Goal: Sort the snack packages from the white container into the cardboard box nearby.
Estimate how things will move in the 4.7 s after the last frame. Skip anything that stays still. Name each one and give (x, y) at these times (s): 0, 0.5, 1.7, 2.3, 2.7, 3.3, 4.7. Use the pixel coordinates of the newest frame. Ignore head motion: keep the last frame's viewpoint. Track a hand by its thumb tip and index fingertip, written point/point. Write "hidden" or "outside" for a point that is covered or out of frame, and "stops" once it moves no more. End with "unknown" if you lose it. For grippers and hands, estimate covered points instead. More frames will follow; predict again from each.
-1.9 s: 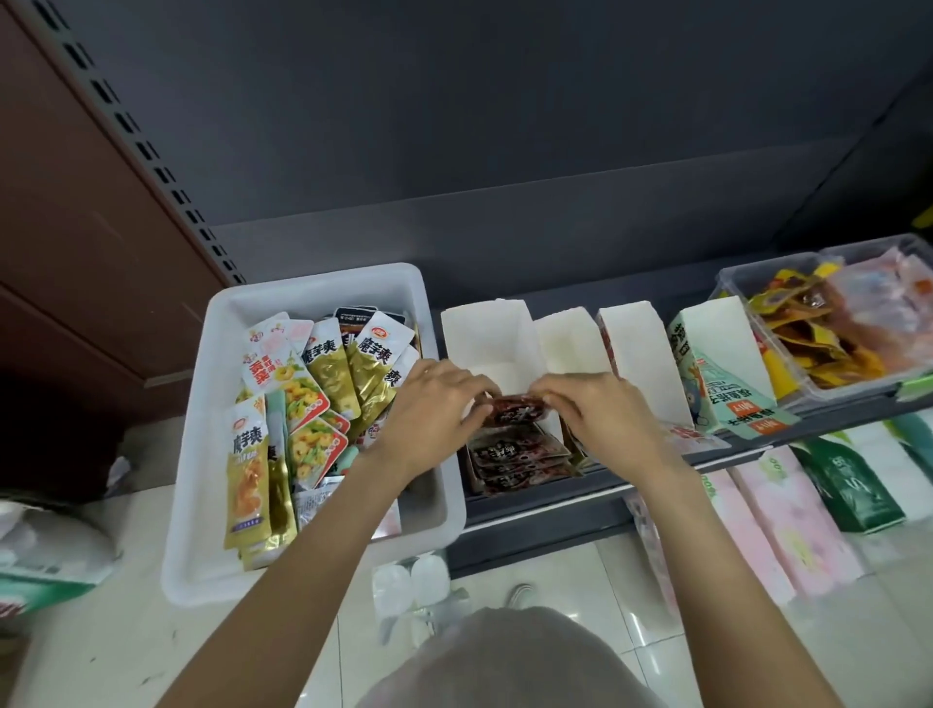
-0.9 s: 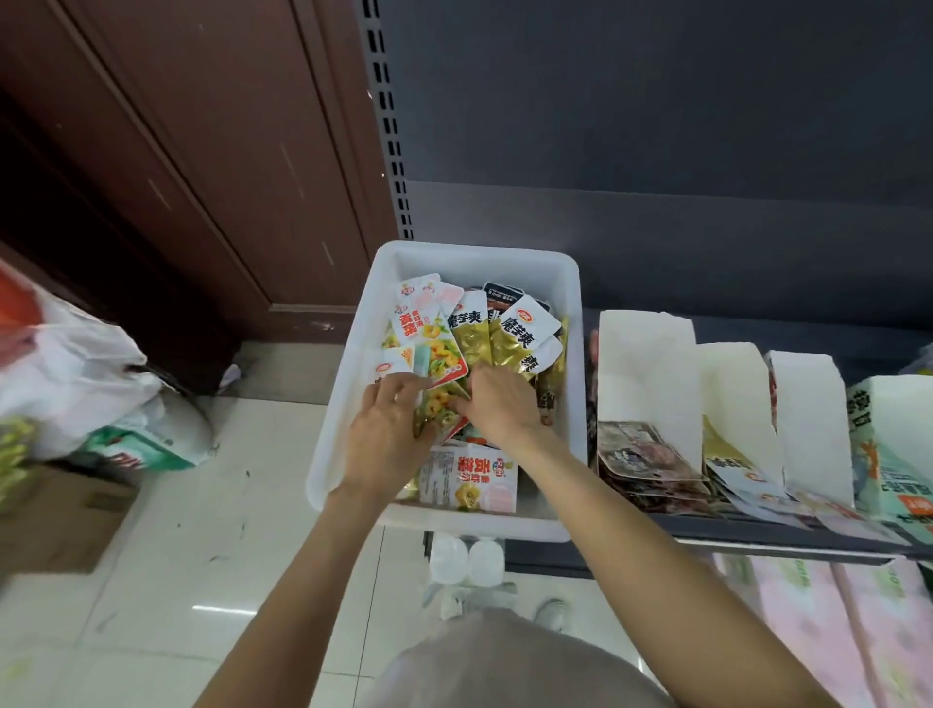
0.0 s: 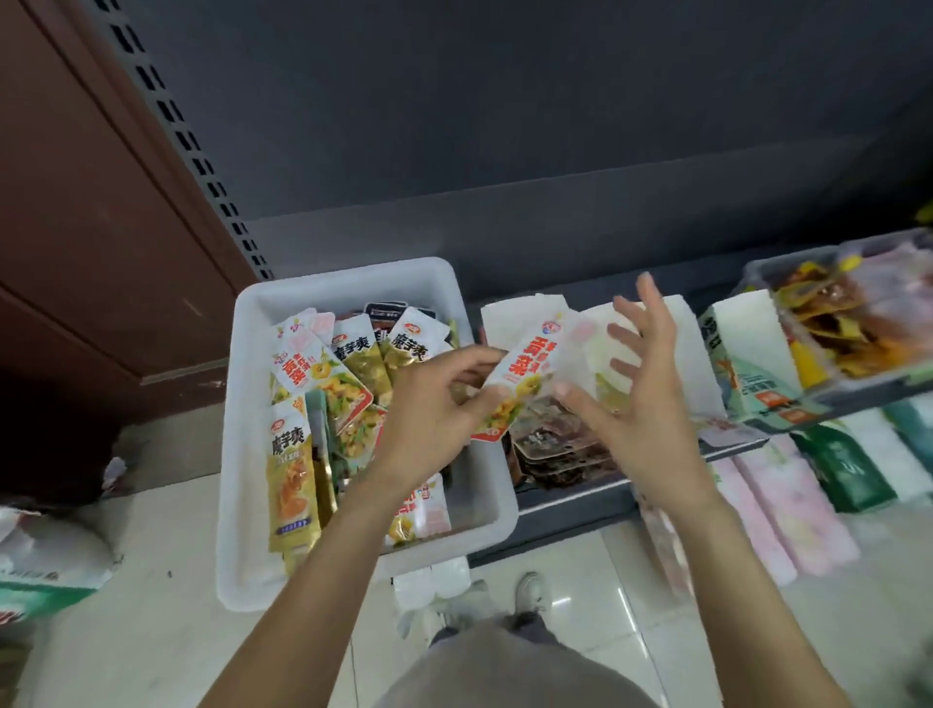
white and pink vegetable snack packet: (522, 374) (775, 382) (718, 426) (718, 426) (718, 426) hidden hidden
white and pink vegetable snack packet: (322, 377) (322, 377) (322, 377) (318, 373) (390, 364) (620, 353) (800, 419)
left hand: (507, 386)/(517, 360) (717, 364)/(727, 365) (439, 383)/(441, 364) (342, 445)/(305, 394) (368, 396)/(366, 371) (555, 364)/(573, 342) (539, 359)/(550, 351)
right hand: (553, 383)/(631, 280) (837, 373)/(834, 361) (539, 399)/(500, 400) (335, 382)/(345, 371) (392, 404)/(402, 348) (657, 339)/(658, 330) (666, 362)/(644, 355)

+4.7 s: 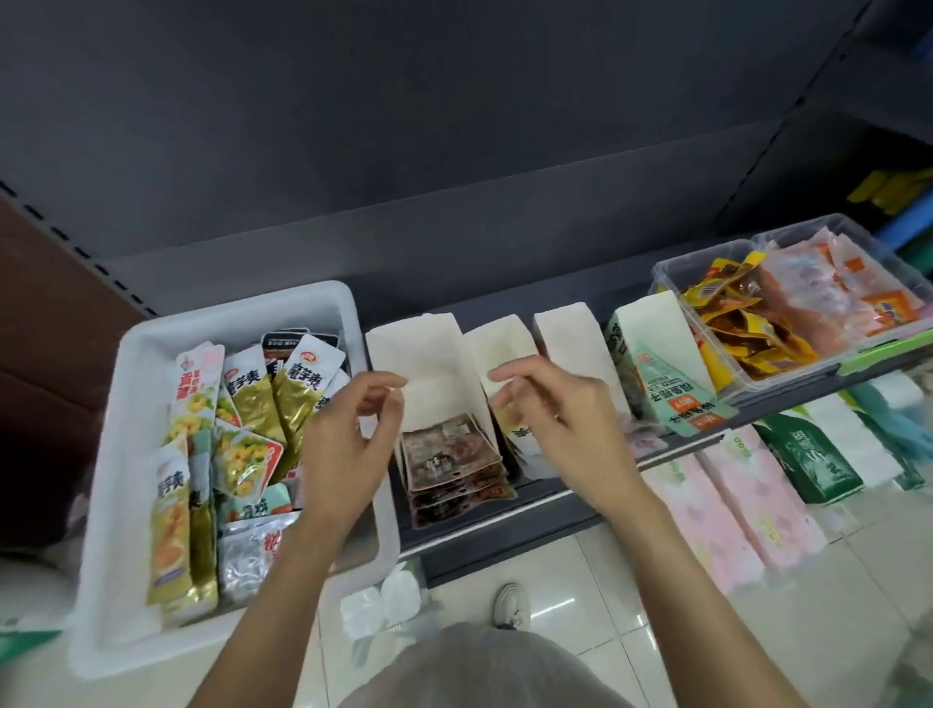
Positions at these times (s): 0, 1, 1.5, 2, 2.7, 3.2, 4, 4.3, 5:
gold and white konjac snack packet: (303, 380) (294, 381) (384, 387) (567, 393) (534, 423) stops
gold and white konjac snack packet: (329, 397) (329, 397) (329, 397) (329, 397) (329, 397) (295, 407) (329, 409) (384, 387) (537, 400)
left hand: (394, 389)/(404, 379) (239, 434)/(205, 398) (332, 392)/(331, 369) (525, 391)/(533, 381) (511, 419)/(517, 407) (273, 465)/(253, 427) (238, 408)/(255, 386) (320, 406)/(313, 382) (521, 405)/(525, 391)
right hand: (516, 384)/(492, 378) (318, 341)/(313, 344) (422, 390)/(412, 358) (627, 390)/(612, 379) (570, 427)/(532, 413) (316, 416)/(294, 399) (320, 401)/(316, 391) (420, 378)/(412, 367) (589, 401)/(576, 394)

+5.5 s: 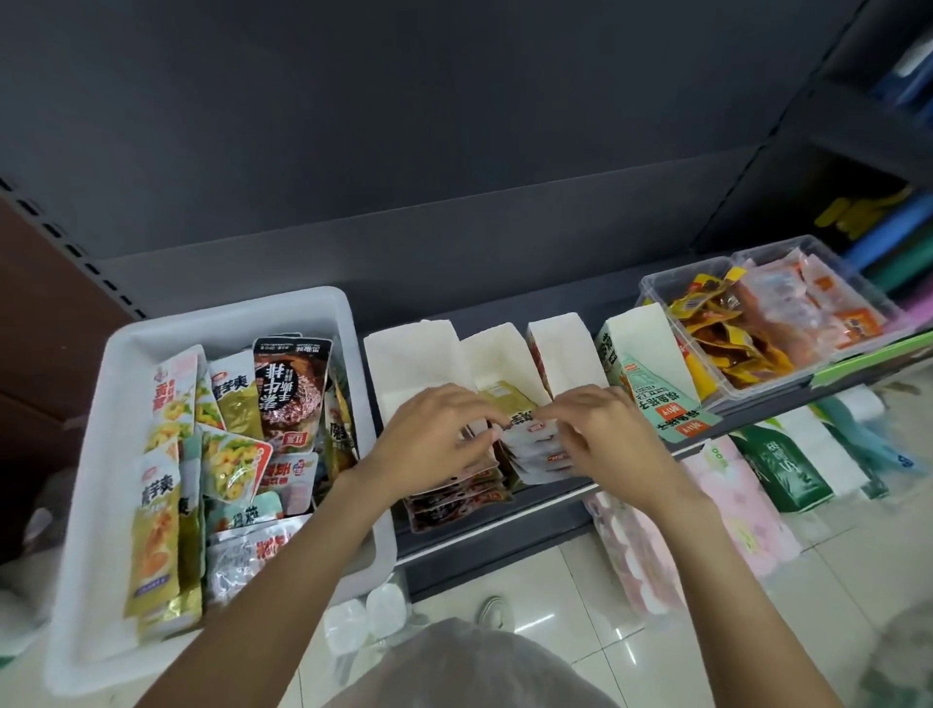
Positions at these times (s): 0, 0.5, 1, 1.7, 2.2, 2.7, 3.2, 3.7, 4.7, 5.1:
white and pink vegetable snack packet: (232, 466) (226, 465) (273, 411) (375, 405) (645, 385) (589, 390) (602, 430) stops
gold and white konjac snack packet: (236, 393) (236, 393) (236, 393) (236, 393) (236, 393) (236, 393) (236, 393) (236, 393) (296, 412) (536, 371)
left hand: (498, 428)/(510, 418) (202, 510)/(184, 470) (203, 496)/(182, 459) (342, 423)/(349, 390) (612, 372)/(627, 364) (538, 395)/(545, 380) (536, 400)/(545, 390) (274, 466)/(263, 443) (263, 410)/(284, 394) (503, 371)/(523, 351)
right hand: (566, 426)/(535, 416) (247, 457)/(252, 432) (303, 413)/(307, 413) (390, 409)/(442, 324) (687, 379)/(668, 365) (648, 381)/(628, 361) (619, 414)/(590, 388) (346, 456)/(318, 450) (313, 440)/(322, 395) (565, 355)/(563, 357)

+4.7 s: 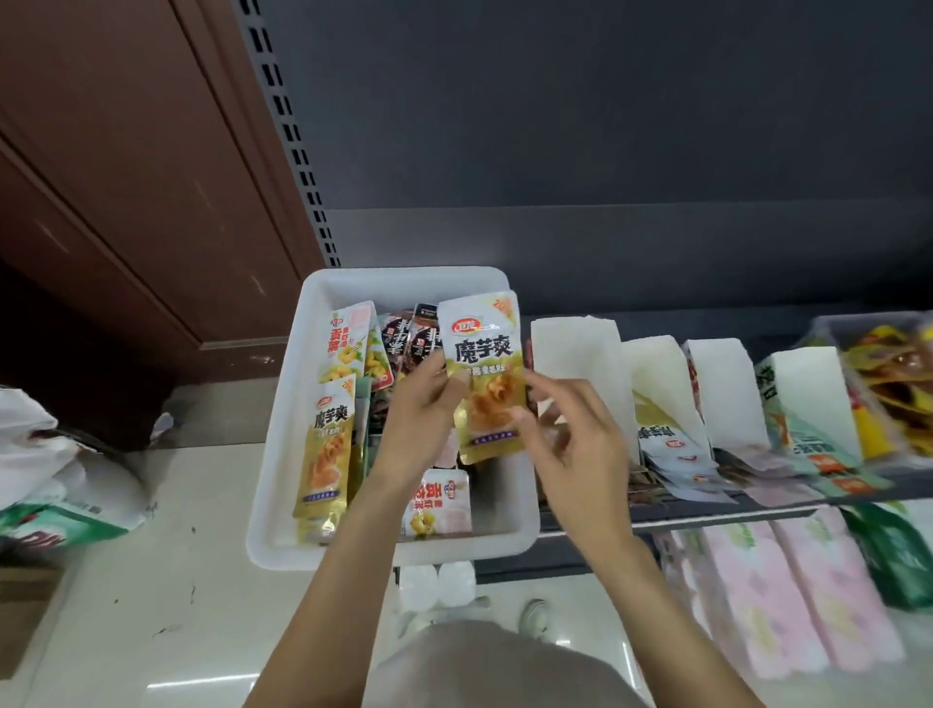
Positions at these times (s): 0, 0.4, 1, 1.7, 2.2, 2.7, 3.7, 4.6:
gold and white konjac snack packet: (485, 375) (734, 388) (679, 430) (660, 430) (660, 430) hidden hidden hidden
gold and white konjac snack packet: (327, 447) (327, 447) (327, 447) (327, 447) (372, 427) (519, 384) (672, 420) (661, 430)
gold and white konjac snack packet: hidden hidden hidden hidden hidden (356, 486) (356, 486) (338, 452)
left hand: (468, 366)/(488, 357) (699, 380)/(721, 365) (674, 433)/(682, 419) (373, 451)/(337, 418) (370, 462)/(346, 409) (475, 407)/(480, 395) (648, 415)/(671, 400) (354, 480)/(340, 432)
right hand: (516, 403)/(525, 365) (789, 377)/(784, 379) (718, 444)/(695, 417) (407, 460)/(397, 403) (391, 424)/(400, 382) (563, 358)/(557, 363) (717, 445)/(689, 411) (341, 443)/(352, 395)

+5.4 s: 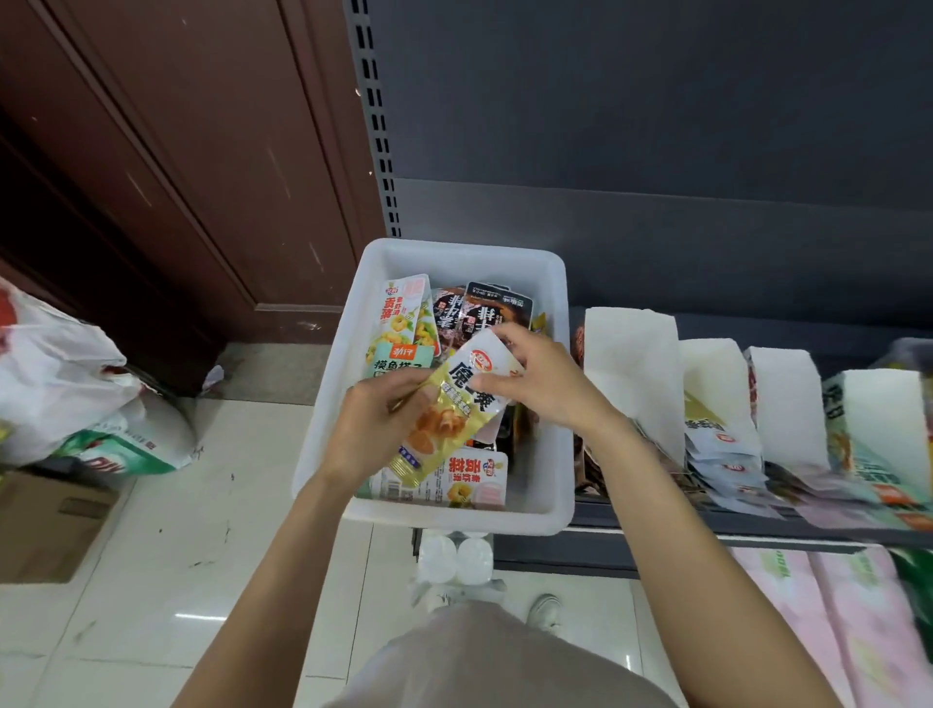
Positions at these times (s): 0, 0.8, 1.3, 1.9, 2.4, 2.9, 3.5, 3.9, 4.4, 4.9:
gold and white konjac snack packet: (453, 406) (753, 415) (722, 418) (716, 425) stops
mint green snack packet: (398, 363) (398, 363) (398, 363) (410, 379) (388, 369) (513, 380) outside (919, 450) (880, 471) (880, 471)
left hand: (434, 386)/(447, 382) (731, 423)/(753, 401) (715, 422)/(717, 417) (429, 404)/(396, 360) (358, 355)/(374, 370) (501, 361)/(506, 349) (851, 394)/(865, 369) (857, 404)/(847, 360) outside (563, 410)/(550, 390)
right hand: (467, 380)/(471, 343) (785, 429)/(763, 408) (744, 442)/(734, 438) (478, 394)/(460, 376) (430, 345)/(447, 308) (536, 373)/(537, 350) outside outside outside (656, 399)/(628, 401)

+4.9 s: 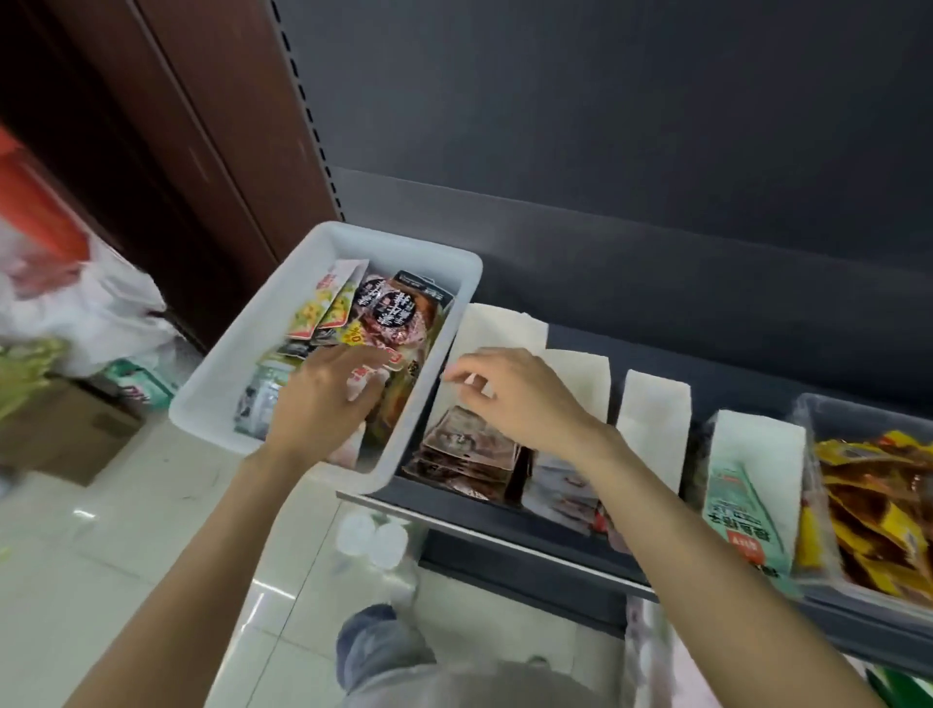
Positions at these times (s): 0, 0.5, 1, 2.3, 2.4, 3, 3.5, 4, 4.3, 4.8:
black and brown snack packet with yellow corner: (399, 317) (400, 320) (329, 272) (473, 433) (456, 419) (463, 420) stops
white and pink vegetable snack packet: (354, 374) (354, 374) (354, 374) (354, 374) (354, 374) (351, 377) (337, 325) (546, 381) (706, 452) (627, 487)
left hand: (378, 374)/(385, 359) (371, 327)/(351, 308) (306, 231)/(303, 220) (426, 442)/(446, 434) (396, 408)/(422, 405) (317, 398)/(326, 375) (322, 358)/(328, 323) (509, 356)/(528, 358) (669, 428)/(668, 425) (613, 476)/(633, 469)
right hand: (457, 379)/(439, 378) (382, 325)/(387, 270) (327, 260)/(340, 224) (502, 466)/(490, 443) (485, 446)/(470, 420) (358, 366)/(371, 349) (370, 318)/(351, 306) (590, 392)/(589, 397) (791, 476)/(790, 472) (658, 495)/(644, 483)

